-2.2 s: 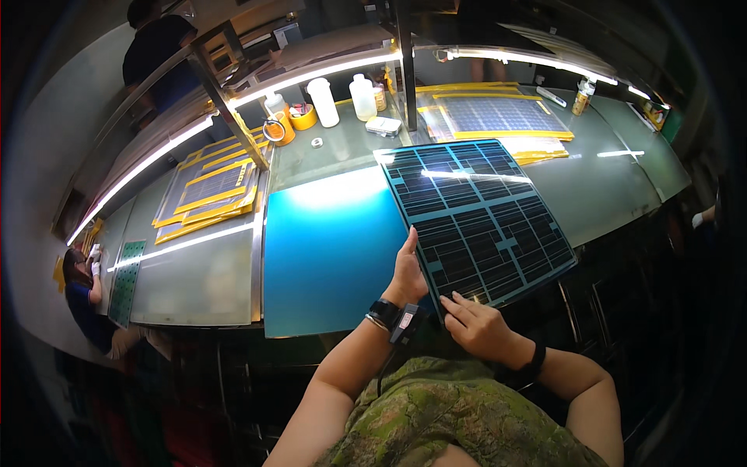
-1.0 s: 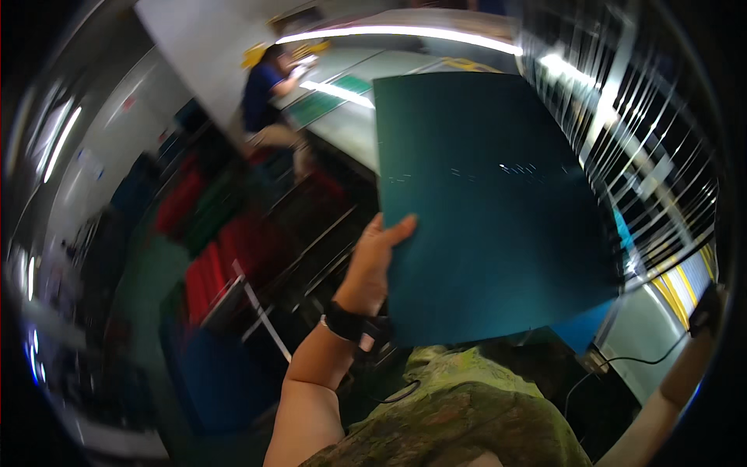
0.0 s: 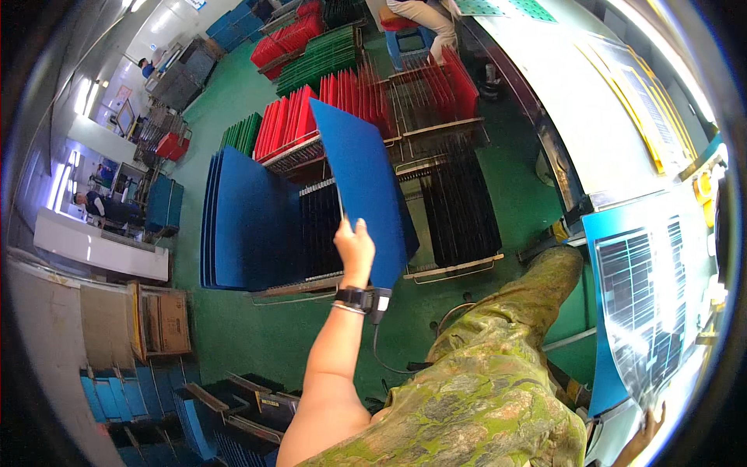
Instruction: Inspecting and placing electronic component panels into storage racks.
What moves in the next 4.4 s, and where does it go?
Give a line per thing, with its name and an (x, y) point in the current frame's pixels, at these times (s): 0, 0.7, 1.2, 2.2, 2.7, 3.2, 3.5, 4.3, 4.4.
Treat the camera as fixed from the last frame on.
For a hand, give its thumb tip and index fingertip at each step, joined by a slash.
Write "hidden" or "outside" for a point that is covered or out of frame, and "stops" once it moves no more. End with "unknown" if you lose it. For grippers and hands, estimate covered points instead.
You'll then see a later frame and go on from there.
blue panel: (364, 187) (395, 206) (398, 200) (408, 181) hidden hidden hidden hidden hidden
black circuit-pattern film: hidden (652, 313) (652, 319) (657, 329) (621, 343) (647, 302) (642, 302) (637, 299) (640, 308)
left hand: (358, 221)/(354, 212) (400, 235)/(392, 224) (406, 232)/(400, 221) (418, 217)/(411, 206) (504, 217)/(504, 221) (581, 222)/(579, 220) (574, 219)/(575, 212) (573, 208)/(574, 204) (578, 213)/(579, 209)

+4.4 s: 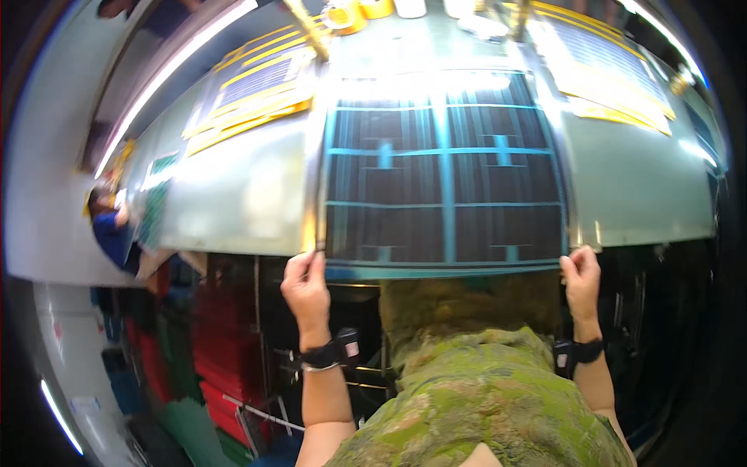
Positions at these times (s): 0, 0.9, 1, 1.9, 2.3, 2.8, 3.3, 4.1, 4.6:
black circuit-pattern film: (444, 175) (442, 177) (441, 175) (437, 168) (435, 173) (435, 174) (438, 166) (447, 136) hidden
blue panel: (444, 177) (444, 177) (444, 177) (444, 177) (444, 177) (444, 177) (433, 173) (438, 139) hidden
left hand: (318, 259)/(316, 254) (332, 267)/(321, 260) (331, 268)/(332, 269) (356, 229)/(333, 178) (362, 122)/(336, 99) (362, 120)/(335, 98) (358, 167)/(322, 149) (326, 266)/(333, 262) (455, 148)/(451, 118)
right hand: (563, 258)/(571, 267) (566, 256)/(573, 261) (566, 264)/(571, 249) (517, 113)/(515, 81) (523, 117)/(519, 84) (529, 134)/(530, 102) (564, 284)/(569, 264) (570, 262)/(562, 238) unknown

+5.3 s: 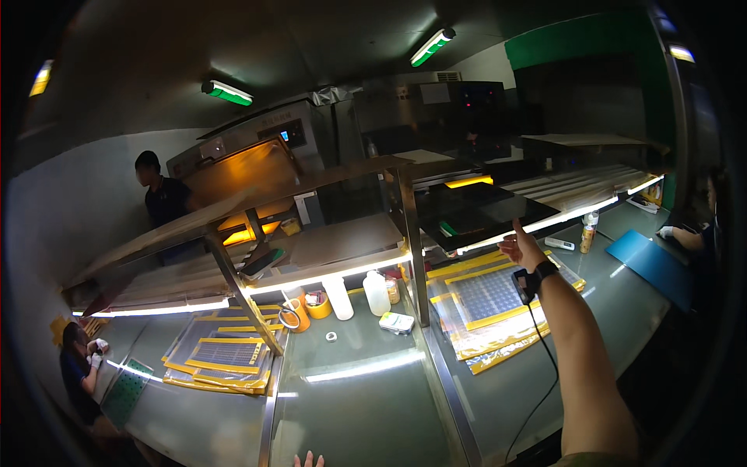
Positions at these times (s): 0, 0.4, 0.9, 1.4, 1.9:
panel covered with black patterned film: (481, 214) (519, 246) (531, 329) (532, 396) hidden
right hand: (523, 218)/(512, 240) (572, 266)/(563, 265) (630, 415)/(633, 404) (577, 436)/(560, 427) outside

